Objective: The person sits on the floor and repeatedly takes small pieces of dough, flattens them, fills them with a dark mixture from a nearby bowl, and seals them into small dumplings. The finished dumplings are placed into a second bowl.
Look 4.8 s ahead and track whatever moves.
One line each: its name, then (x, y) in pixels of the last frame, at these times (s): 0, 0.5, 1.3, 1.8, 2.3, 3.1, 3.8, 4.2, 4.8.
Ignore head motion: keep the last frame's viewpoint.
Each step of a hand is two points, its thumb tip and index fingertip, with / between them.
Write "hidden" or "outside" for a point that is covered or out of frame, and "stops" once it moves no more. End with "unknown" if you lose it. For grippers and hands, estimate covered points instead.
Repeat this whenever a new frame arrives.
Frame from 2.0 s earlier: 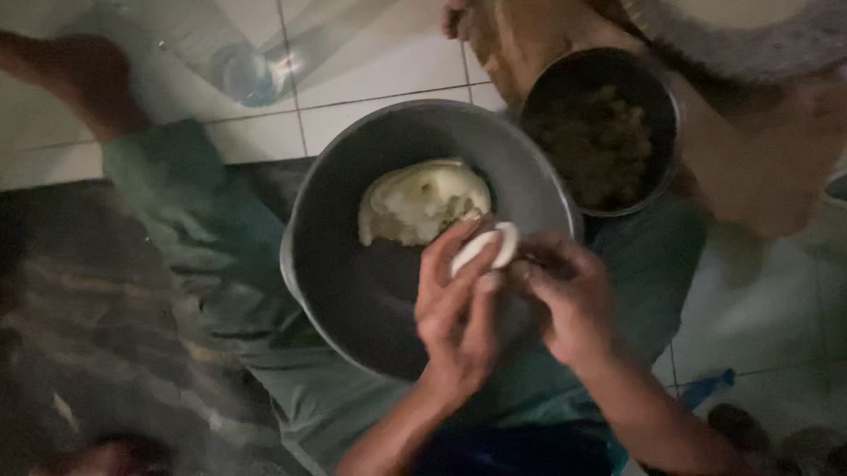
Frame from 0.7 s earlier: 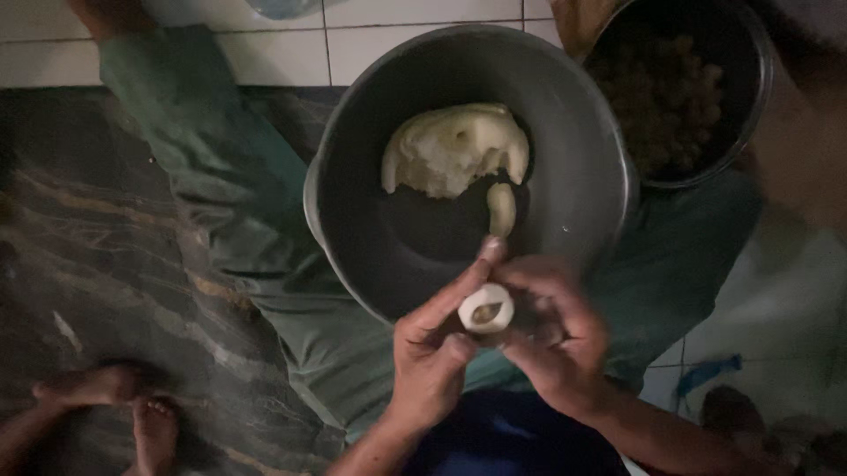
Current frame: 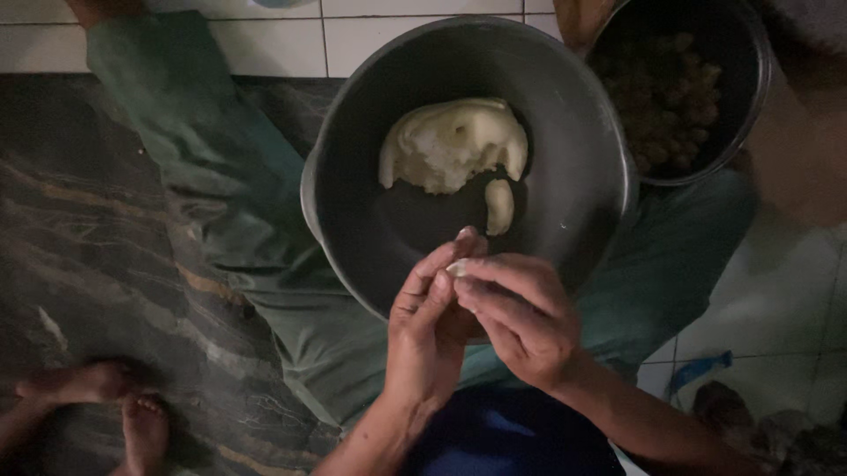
small white dough piece: (499, 206) (499, 206) (477, 249) (467, 279) (488, 291) (444, 245) (447, 249) (500, 210) (520, 255)
brown filling lump: hidden hidden hidden hidden hidden hidden hidden (624, 150) (571, 204)
left hand: (442, 276)/(459, 241) (366, 246)/(339, 199) (459, 255)/(454, 234) (434, 249)/(458, 242) (445, 283)/(424, 212) (435, 252)/(443, 234) (451, 254)/(452, 248) (497, 245)/(498, 205) (530, 301)/(494, 239)
right hand: (461, 310)/(467, 281) (529, 183)/(518, 168) (472, 276)/(462, 238) (479, 244)/(466, 204) (471, 289)/(484, 201) (630, 91)/(620, 67) (624, 109)/(622, 72) (636, 165)/(637, 134) (533, 275)/(546, 246)

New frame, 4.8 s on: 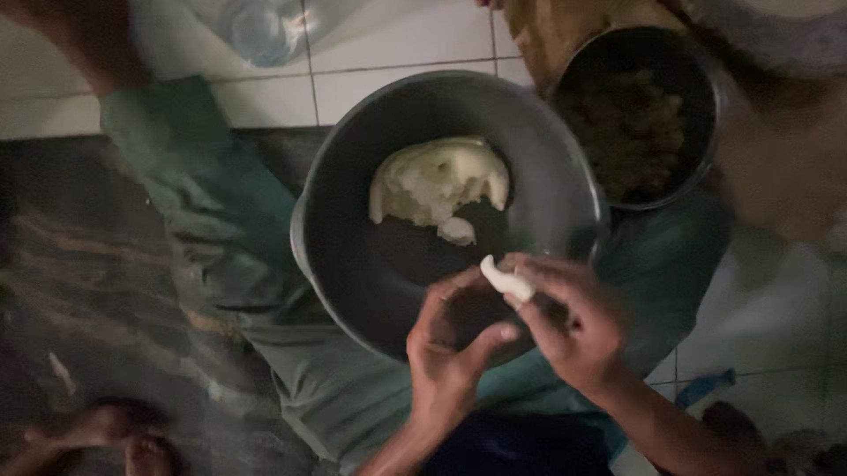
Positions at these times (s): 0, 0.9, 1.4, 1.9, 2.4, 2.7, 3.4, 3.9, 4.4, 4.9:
small white dough piece: (506, 279) (454, 327) (459, 307) hidden hidden hidden hidden hidden hidden hidden
small white dough piece: (455, 231) (455, 231) (455, 231) (455, 231) (433, 235) (472, 283) (425, 273) (457, 270) (459, 276) (461, 284)
brown filling lump: (548, 230) (451, 333) hidden hidden hidden hidden hidden hidden hidden hidden
left hand: (515, 323)/(477, 265) (422, 347)/(423, 281) (452, 325)/(453, 316) (373, 270)/(333, 226) (380, 260)/(359, 224) (431, 267)/(438, 230) (351, 249)/(380, 208) (431, 265)/(441, 261) (429, 291)/(416, 239) (432, 212)/(402, 180)
right hand: (518, 298)/(529, 270) (477, 352)/(484, 306) (481, 341)/(479, 310) (515, 221)/(500, 193) (457, 263)/(461, 253) (464, 217)/(450, 189) (440, 295)/(434, 249) (459, 291)/(460, 272) (430, 314)/(431, 231) (464, 299)/(460, 246)

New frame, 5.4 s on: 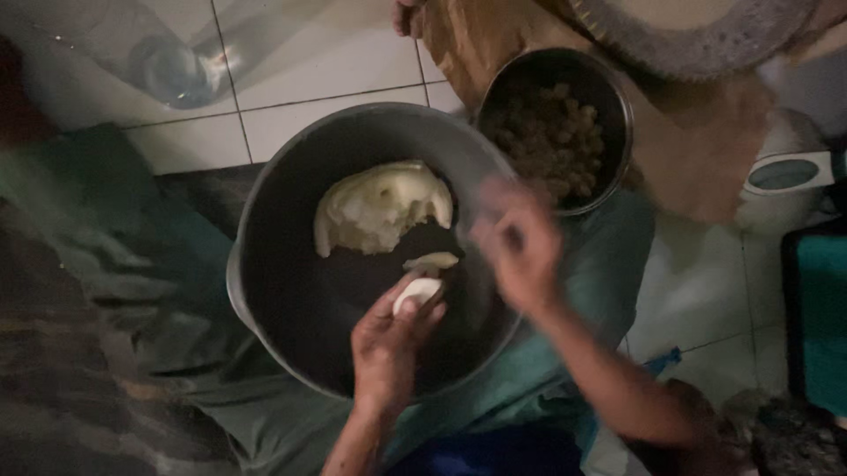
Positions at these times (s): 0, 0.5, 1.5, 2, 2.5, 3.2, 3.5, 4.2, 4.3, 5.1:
small white dough piece: (417, 294) (406, 298) (459, 293) (449, 347) (448, 329) (565, 117) (573, 77) outside stops
small white dough piece: (433, 262) (433, 262) (433, 262) (433, 262) (433, 262) (433, 262) (433, 262) (409, 284) (387, 288) (439, 300)
left hand: (407, 300)/(415, 277) (410, 301)/(413, 289) (459, 345)/(420, 288) (419, 373)/(427, 351) (400, 351)/(417, 309) (331, 310)/(295, 266) (327, 298)/(305, 266) (380, 290)/(387, 281) (360, 280)/(381, 282) (431, 317)/(371, 247)
right hand: (482, 228)/(492, 200) (524, 85)/(539, 75) (466, 313)/(468, 280) (451, 374)/(461, 340) (455, 349)/(454, 319) (512, 214)/(471, 199) (440, 253)/(430, 235) (402, 300)/(400, 280) (411, 294)/(411, 275) (434, 314)/(426, 239)

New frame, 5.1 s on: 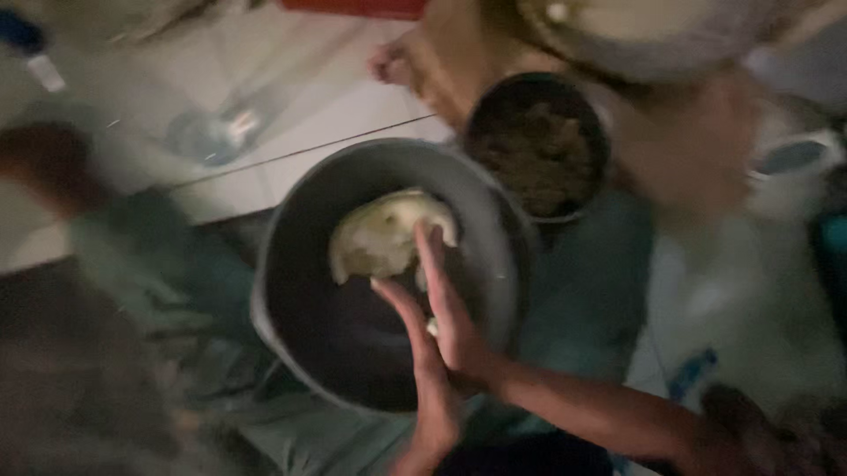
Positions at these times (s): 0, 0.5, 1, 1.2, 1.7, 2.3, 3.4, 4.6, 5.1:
small white dough piece: (433, 327) (449, 297) (423, 334) (421, 329) (457, 275) (456, 354) (428, 355) hidden hidden
small white dough piece: hidden (428, 277) (428, 277) (428, 277) (428, 277) (428, 277) (428, 277) (428, 277) (430, 300)
brown filling lump: hidden hidden hidden hidden (489, 262) (438, 359) hidden hidden hidden
left hand: (414, 339)/(367, 283) (432, 316)/(436, 284) (423, 331)/(425, 316) (422, 331)/(422, 320) (440, 307)/(437, 277) (454, 394)/(431, 326) (407, 371)/(405, 353) (343, 318)/(331, 292) (393, 308)/(402, 299)
right hand: (421, 337)/(413, 271) (448, 293)/(448, 278) (563, 128)/(549, 113) (565, 126)/(556, 115) (510, 265)/(506, 247) (456, 386)/(448, 348) (425, 376)/(421, 350) (426, 287)/(411, 277) (431, 317)/(426, 300)

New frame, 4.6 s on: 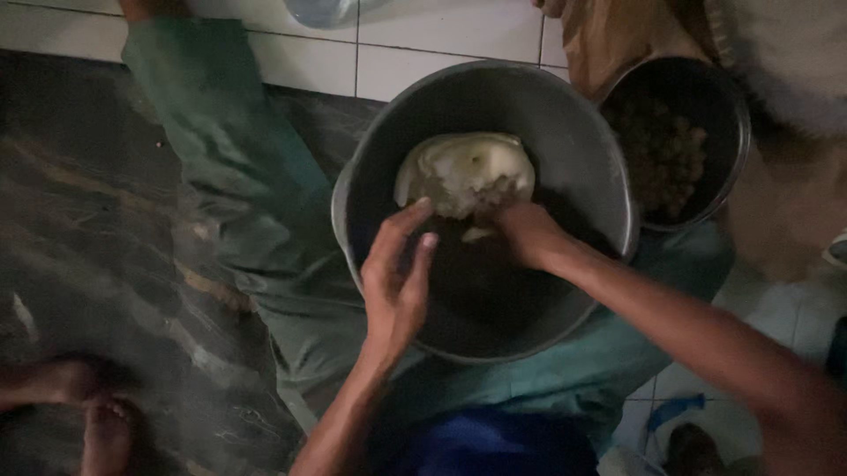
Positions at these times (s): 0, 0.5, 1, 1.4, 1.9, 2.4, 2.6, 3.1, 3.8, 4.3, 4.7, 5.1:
small white dough piece: (476, 234) (484, 250) (480, 263) (476, 276) (465, 260) (466, 273) (484, 264) (537, 259) (510, 306) (497, 297) (582, 200) hidden
left hand: (434, 238)/(429, 207) (479, 246)/(487, 240) (472, 267)/(479, 226) (468, 222)/(474, 182) (482, 260)/(489, 241) (497, 273)/(496, 259) (525, 272)/(518, 244) (566, 294)/(550, 243) (514, 312)/(516, 290) (518, 302)/(526, 281) (446, 259)/(428, 207) (420, 242)/(406, 205)
right hand: (487, 236)/(475, 221) (506, 268)/(507, 249) (477, 280)/(468, 224) (523, 282)/(536, 205) (629, 195)/(642, 174) (674, 156)/(693, 138) (684, 198)/(687, 186) (575, 275)/(579, 257) (534, 317)/(541, 300) (534, 320)/(546, 293) (638, 200)/(596, 181) (506, 217)/(500, 212)

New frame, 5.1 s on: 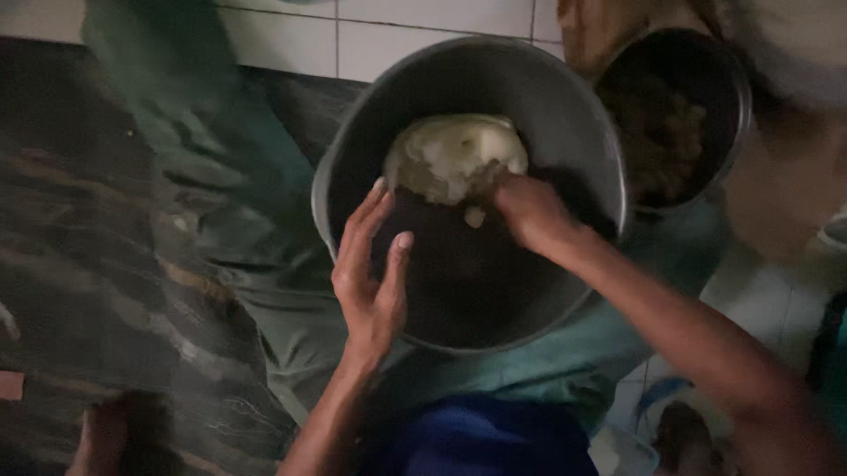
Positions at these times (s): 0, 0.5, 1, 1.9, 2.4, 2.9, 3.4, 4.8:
small white dough piece: (474, 217) (467, 240) (460, 263) (473, 262) (429, 280) (476, 262) (449, 261) (499, 336)
left hand: (407, 240)/(392, 200) (410, 242)/(401, 209) (441, 249)/(457, 219) (497, 265)/(498, 250) (398, 218)/(395, 185) (487, 270)/(489, 244) (472, 257)/(475, 244) (512, 349)/(520, 313)
right hand: (497, 209)/(491, 203) (482, 229)/(479, 215) (498, 239)/(491, 226) (514, 275)/(513, 257) (457, 298)/(454, 243) (541, 248)/(556, 221) (632, 117)/(649, 104) (532, 353)/(567, 311)

